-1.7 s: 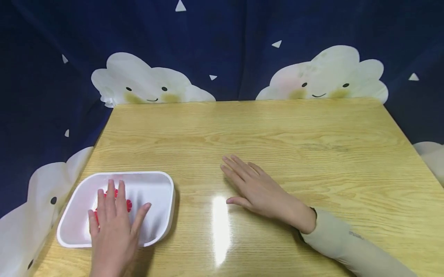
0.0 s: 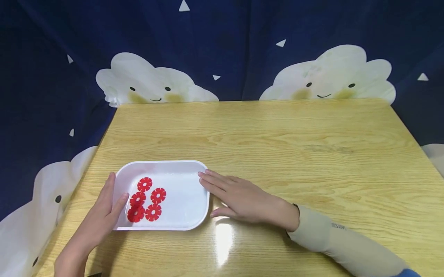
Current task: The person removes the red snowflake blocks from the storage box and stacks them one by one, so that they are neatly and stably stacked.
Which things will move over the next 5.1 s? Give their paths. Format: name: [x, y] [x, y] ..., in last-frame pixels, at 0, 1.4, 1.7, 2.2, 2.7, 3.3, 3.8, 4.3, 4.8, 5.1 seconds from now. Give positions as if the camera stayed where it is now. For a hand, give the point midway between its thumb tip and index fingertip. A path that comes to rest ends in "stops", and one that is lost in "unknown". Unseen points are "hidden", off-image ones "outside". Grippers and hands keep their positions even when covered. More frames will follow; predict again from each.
white plastic storage box: [160, 195] [242, 160] [250, 154] stops
red snowflake block: [158, 195] [230, 164] [236, 158] [238, 157] [238, 157] [238, 157] [238, 156] [238, 156] [256, 140] [292, 135]
red snowflake block: [153, 212] [229, 177] [236, 172] stops
red snowflake block: [137, 199] [212, 166] [219, 162] stops
red snowflake block: [137, 213] [214, 178] [221, 172] stops
left hand: [124, 183] [206, 159] [214, 154] stops
right hand: [208, 197] [284, 152] [289, 145] [290, 144] [268, 149] [243, 156] [242, 156] [242, 156] [264, 141] [299, 137]

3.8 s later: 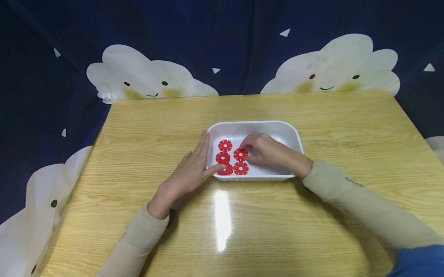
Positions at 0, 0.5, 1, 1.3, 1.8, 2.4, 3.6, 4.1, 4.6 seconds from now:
red snowflake block: [241, 155] [241, 155] [261, 138] [298, 132] [325, 146] stops
right hand: [244, 154] [245, 153] [269, 138] [304, 133] [332, 147] [331, 148] [250, 161] [242, 168] [242, 166]

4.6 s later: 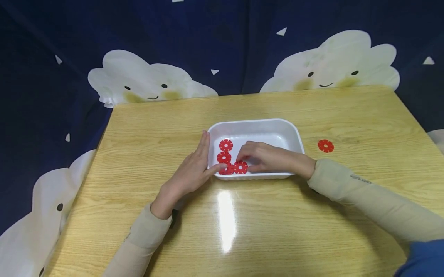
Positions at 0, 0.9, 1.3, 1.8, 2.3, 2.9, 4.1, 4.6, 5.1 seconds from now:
red snowflake block: [240, 167] [242, 167] [249, 159] [281, 138] [325, 133] [326, 144] stops
right hand: [243, 166] [245, 166] [254, 159] [288, 139] [332, 136] [332, 146] [321, 138] [266, 141] [237, 159]

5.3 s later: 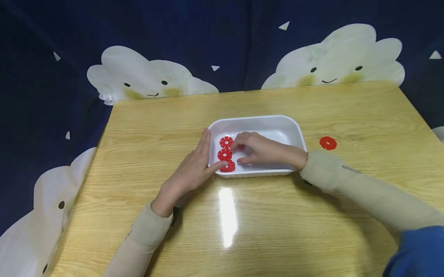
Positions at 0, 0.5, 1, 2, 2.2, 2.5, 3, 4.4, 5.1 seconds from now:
red snowflake block: [225, 155] [224, 155] [223, 155] [223, 155] [226, 154] [234, 149] [259, 144] [329, 142] [328, 143]
right hand: [237, 158] [230, 154] [227, 154] [224, 156] [228, 153] [239, 149] [265, 142] [335, 142] [336, 142]

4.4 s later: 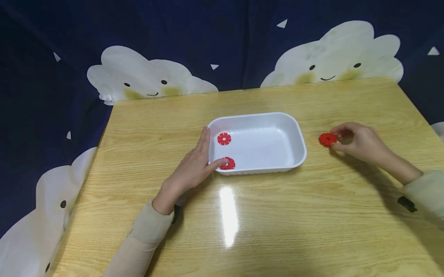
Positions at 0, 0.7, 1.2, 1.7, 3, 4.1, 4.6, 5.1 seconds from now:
red snowflake block: [228, 163] [228, 163] [228, 163] [228, 163] [227, 163] [229, 160] [240, 153] [263, 139]
right hand: [334, 139] [335, 139] [320, 134] [282, 136] [229, 164] [228, 162] [242, 155] [268, 141]

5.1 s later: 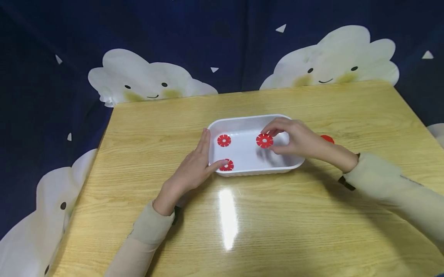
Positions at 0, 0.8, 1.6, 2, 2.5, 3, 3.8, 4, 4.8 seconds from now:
red snowflake block: [264, 140] [310, 131] [326, 139] stops
right hand: [268, 142] [314, 134] [329, 141] [329, 142] [327, 136] [282, 136] [230, 165] stops

